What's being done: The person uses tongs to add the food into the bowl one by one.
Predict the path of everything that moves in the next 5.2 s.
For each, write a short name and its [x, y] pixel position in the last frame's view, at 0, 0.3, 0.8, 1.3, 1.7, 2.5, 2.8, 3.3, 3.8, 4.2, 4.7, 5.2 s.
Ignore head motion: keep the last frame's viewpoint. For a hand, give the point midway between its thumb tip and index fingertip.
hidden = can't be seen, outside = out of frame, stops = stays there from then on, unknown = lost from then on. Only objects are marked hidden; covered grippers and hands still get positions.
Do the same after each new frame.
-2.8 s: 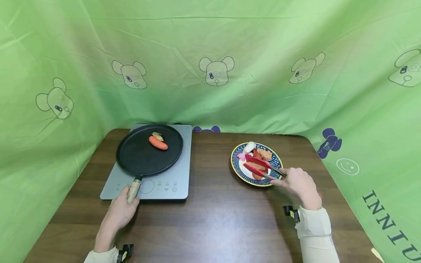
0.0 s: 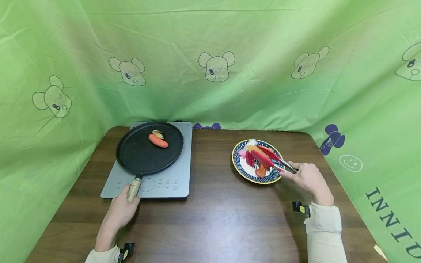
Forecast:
red-tipped metal tongs: [276, 163] [276, 161] [273, 160] [273, 159] [273, 159] [258, 158] [252, 157] [241, 155] [227, 154] [214, 155] [201, 157] [192, 158]
flat tan food slice: [255, 150] [254, 147] [251, 145] [251, 143] [249, 142] [233, 142] [226, 140] [215, 140] [201, 140] [187, 142] [176, 146] [166, 149]
right hand: [290, 169] [289, 167] [286, 166] [287, 166] [285, 165] [268, 164] [260, 163] [251, 161] [236, 161] [224, 160] [213, 162] [202, 163]

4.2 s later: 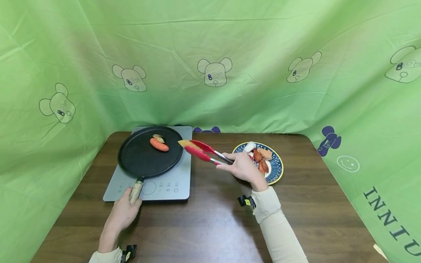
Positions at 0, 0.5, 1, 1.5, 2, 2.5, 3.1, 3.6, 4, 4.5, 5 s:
red-tipped metal tongs: [213, 156] [201, 159] [192, 160] [186, 160] [180, 156] [176, 154] [170, 151] [169, 149] [167, 148] [164, 148] [172, 147]
flat tan food slice: [187, 144] [177, 149] [167, 152] [160, 151] [154, 149] [151, 148] [149, 145] [149, 144] [147, 144] [151, 151] [151, 151]
right hand: [223, 162] [212, 164] [202, 165] [195, 164] [189, 160] [185, 161] [179, 155] [177, 155] [175, 155] [174, 156] [182, 155]

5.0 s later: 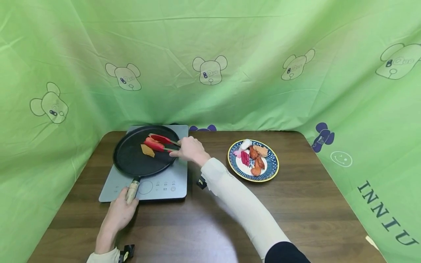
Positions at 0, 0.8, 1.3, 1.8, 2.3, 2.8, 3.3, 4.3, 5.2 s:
red-tipped metal tongs: [168, 146] [198, 148] [221, 149] [246, 156] [254, 162] [256, 164] [257, 166] [261, 166] [261, 160]
right hand: [178, 154] [208, 156] [231, 160] [256, 164] [263, 168] [267, 176] [270, 177] [271, 171] [272, 164]

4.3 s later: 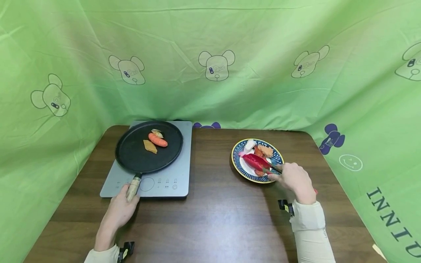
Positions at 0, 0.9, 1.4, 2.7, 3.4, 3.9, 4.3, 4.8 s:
red-tipped metal tongs: [266, 167] [267, 161] [265, 159] [245, 155] [233, 153] [221, 152] [215, 153] [203, 153]
dark red meat slice: [249, 159] [249, 150] [247, 144] [226, 139] [214, 138] [202, 137] [194, 139] [182, 141]
right hand: [277, 174] [278, 166] [277, 163] [256, 161] [242, 159] [231, 159] [223, 161] [213, 163]

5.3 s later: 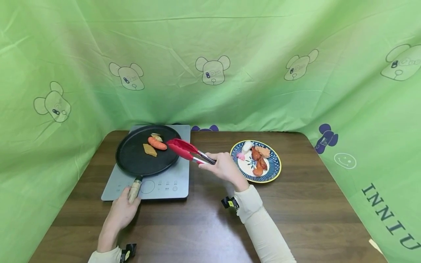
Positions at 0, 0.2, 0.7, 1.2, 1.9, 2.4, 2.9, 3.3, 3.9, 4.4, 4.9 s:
red-tipped metal tongs: [195, 156] [192, 156] [183, 157] [178, 156] [169, 160] [164, 159] [161, 162] [161, 162] [170, 156] [196, 153] [224, 150]
dark red meat slice: [174, 144] [170, 145] [161, 146] [155, 146] [148, 153] [144, 154] [143, 157] [143, 158] [146, 157] [143, 163] [143, 163]
right hand: [204, 164] [201, 161] [193, 161] [188, 159] [177, 165] [173, 165] [170, 168] [171, 169] [180, 163] [204, 161] [232, 159]

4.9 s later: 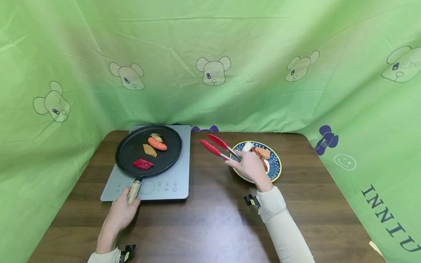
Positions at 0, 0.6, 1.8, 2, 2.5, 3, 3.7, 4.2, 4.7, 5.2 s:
red-tipped metal tongs: [224, 151] [249, 155] [270, 164] [270, 164] [270, 165] [269, 164] [270, 161] [268, 156] [264, 153] [259, 152]
brown chicken piece: [257, 153] [257, 153] [257, 153] [257, 153] [257, 153] [254, 155] [254, 150] [252, 141] [247, 135] [240, 133]
right hand: [233, 160] [258, 160] [279, 168] [278, 170] [277, 170] [278, 168] [278, 164] [278, 160] [275, 157] [270, 156]

